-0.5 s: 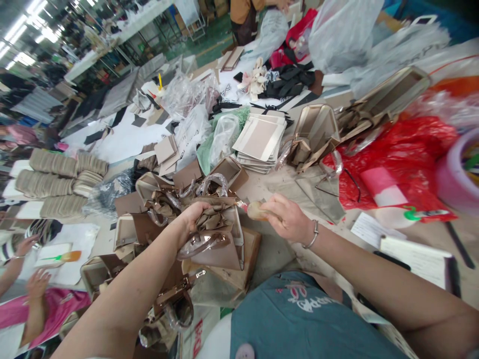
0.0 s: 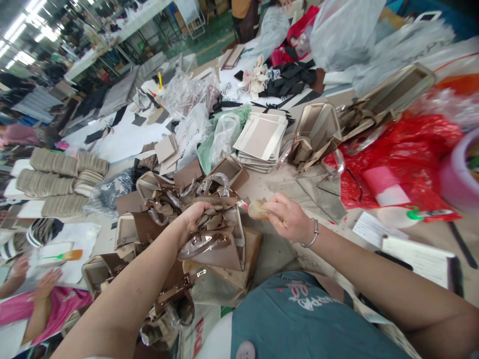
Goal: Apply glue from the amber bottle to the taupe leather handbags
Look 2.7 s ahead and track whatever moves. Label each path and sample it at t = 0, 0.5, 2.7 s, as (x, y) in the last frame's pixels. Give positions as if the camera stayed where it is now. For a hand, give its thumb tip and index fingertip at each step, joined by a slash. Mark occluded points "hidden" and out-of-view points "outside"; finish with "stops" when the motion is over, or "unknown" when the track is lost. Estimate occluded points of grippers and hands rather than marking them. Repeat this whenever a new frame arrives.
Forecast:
amber glue bottle: (257, 209) (258, 222) (305, 238)
taupe leather handbag: (217, 235) (219, 235) (207, 245)
left hand: (216, 210)/(224, 210) (217, 210)/(225, 210) (201, 222)/(207, 220)
right hand: (268, 214)/(260, 212) (267, 223)/(261, 223) (312, 227)/(306, 221)

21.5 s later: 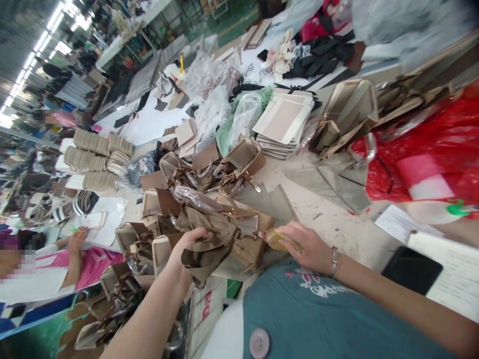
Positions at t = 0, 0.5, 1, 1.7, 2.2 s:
taupe leather handbag: hidden (214, 237) (213, 235) (211, 234) (214, 220)
right hand: (285, 242)/(275, 232) (288, 248)/(274, 244) (287, 251)/(272, 248) (289, 243)/(274, 241) (289, 241)/(276, 240)

